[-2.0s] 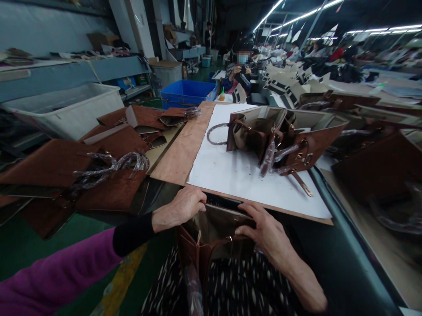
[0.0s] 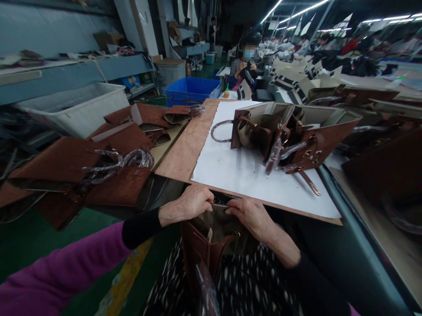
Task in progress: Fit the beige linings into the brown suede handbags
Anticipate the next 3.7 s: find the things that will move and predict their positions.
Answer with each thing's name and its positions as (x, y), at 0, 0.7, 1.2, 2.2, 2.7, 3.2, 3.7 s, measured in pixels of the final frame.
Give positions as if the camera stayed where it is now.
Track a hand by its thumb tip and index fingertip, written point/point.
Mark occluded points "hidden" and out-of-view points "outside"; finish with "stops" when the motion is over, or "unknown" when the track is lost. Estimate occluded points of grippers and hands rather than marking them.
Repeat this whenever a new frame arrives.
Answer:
brown suede handbag with beige lining: (217, 239) (212, 238) (215, 232) (210, 245) (230, 245) (215, 243) (207, 245)
left hand: (211, 208)/(208, 209) (210, 208)/(207, 210) (207, 205)/(204, 209) (209, 209)/(208, 213) (214, 221)/(203, 182) (191, 220)/(203, 192) (187, 220)/(201, 208)
right hand: (230, 210)/(231, 217) (219, 206)/(222, 212) (253, 212)/(249, 215) (215, 213)/(215, 212) (237, 217)/(236, 221) (231, 204)/(230, 206) (222, 223)/(220, 221)

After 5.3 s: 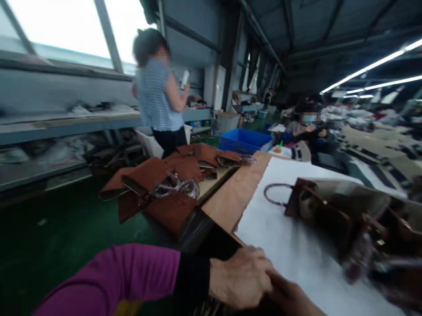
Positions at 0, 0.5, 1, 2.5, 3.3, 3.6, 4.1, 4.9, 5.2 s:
brown suede handbag with beige lining: (228, 307) (239, 312) outside outside outside outside outside (248, 312) (234, 289)
left hand: (262, 295)/(258, 290) (258, 275)/(253, 282) (259, 287)/(261, 294) (250, 264)/(248, 271) (246, 260)/(249, 262) (253, 265)/(254, 271) (252, 266)/(254, 274) (228, 271)/(240, 245) (210, 240)/(217, 244)

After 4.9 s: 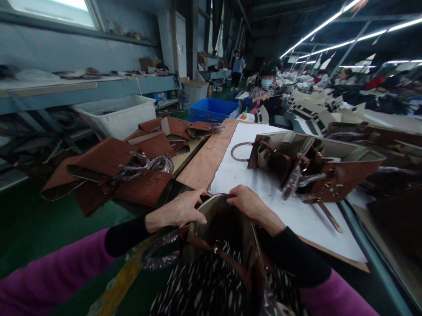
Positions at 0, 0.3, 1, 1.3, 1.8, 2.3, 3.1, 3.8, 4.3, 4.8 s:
brown suede handbag with beige lining: (221, 244) (210, 233) (218, 249) (218, 247) (218, 248) (219, 242) (220, 238) stops
left hand: (202, 223)/(212, 200) (186, 205)/(193, 206) (221, 221)/(228, 222) (225, 219)/(228, 222) (232, 231)/(231, 236) (229, 217)/(229, 221) (230, 213)/(229, 217) (227, 215)/(232, 206) (208, 212)/(212, 211) (211, 209)/(212, 209)
right hand: (232, 202)/(231, 205) (228, 214)/(227, 219) (240, 231)/(241, 238) (241, 228)/(241, 235) (242, 227)/(239, 231) (240, 229)/(237, 230) (240, 219)/(234, 220) (239, 220)/(235, 222) (241, 220)/(239, 225) (240, 220)/(238, 225)

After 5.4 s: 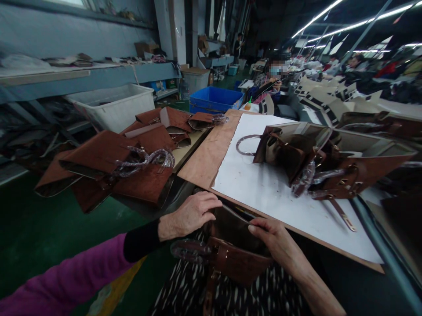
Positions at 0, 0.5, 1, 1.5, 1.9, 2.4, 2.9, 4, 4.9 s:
brown suede handbag with beige lining: (234, 248) (236, 249) (237, 247) (239, 246) (239, 245) (242, 243) (241, 246) (243, 244) (237, 245)
left hand: (215, 216)/(223, 208) (223, 214)/(225, 213) (225, 214)/(223, 213) (225, 210)/(220, 213) (224, 206)/(223, 210) (219, 207)/(224, 198) (218, 213)/(226, 210) (227, 204)/(226, 210) (223, 203)/(226, 207)
right hand: (250, 226)/(247, 231) (252, 228)/(249, 236) (254, 227)/(250, 232) (253, 224)/(252, 230) (257, 223)/(257, 231) (260, 225)/(258, 232) (263, 232)/(260, 236) (261, 227)/(257, 232) (256, 228)/(253, 232)

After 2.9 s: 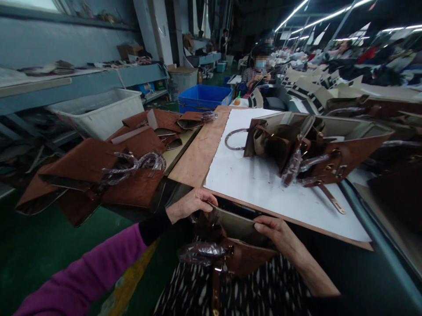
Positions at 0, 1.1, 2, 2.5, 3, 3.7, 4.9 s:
brown suede handbag with beige lining: (235, 243) (236, 240) (231, 242) (234, 242) (234, 247) (236, 250) (234, 253)
left hand: (210, 212)/(218, 208) (218, 202)/(217, 208) (215, 201)/(219, 205) (220, 207)/(230, 213) (234, 217)/(234, 217) (235, 220)/(236, 223) (235, 222)/(236, 226)
right hand: (256, 226)/(254, 231) (253, 221)/(250, 227) (249, 223)/(246, 227) (251, 224)/(248, 228) (251, 227)/(248, 231) (247, 234)/(244, 231) (241, 224)/(242, 236)

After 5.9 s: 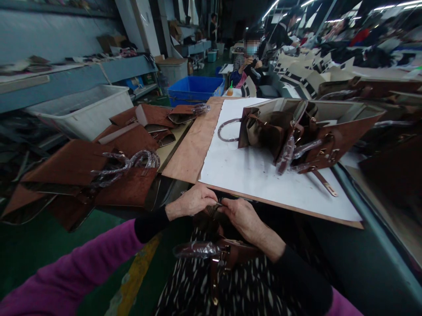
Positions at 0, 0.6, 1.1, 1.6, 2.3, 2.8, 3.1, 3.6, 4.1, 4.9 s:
brown suede handbag with beige lining: (228, 240) (233, 239) (235, 245) (251, 264) (221, 245) (220, 252) (220, 256) (215, 271) (224, 262) (223, 262)
left hand: (212, 204)/(215, 211) (211, 201)/(212, 205) (213, 206)/(213, 211) (216, 215)/(223, 211) (179, 221)/(190, 202) unknown
right hand: (222, 207)/(224, 215) (254, 222)/(258, 230) (261, 237)/(250, 216) (255, 229)/(249, 227) unknown

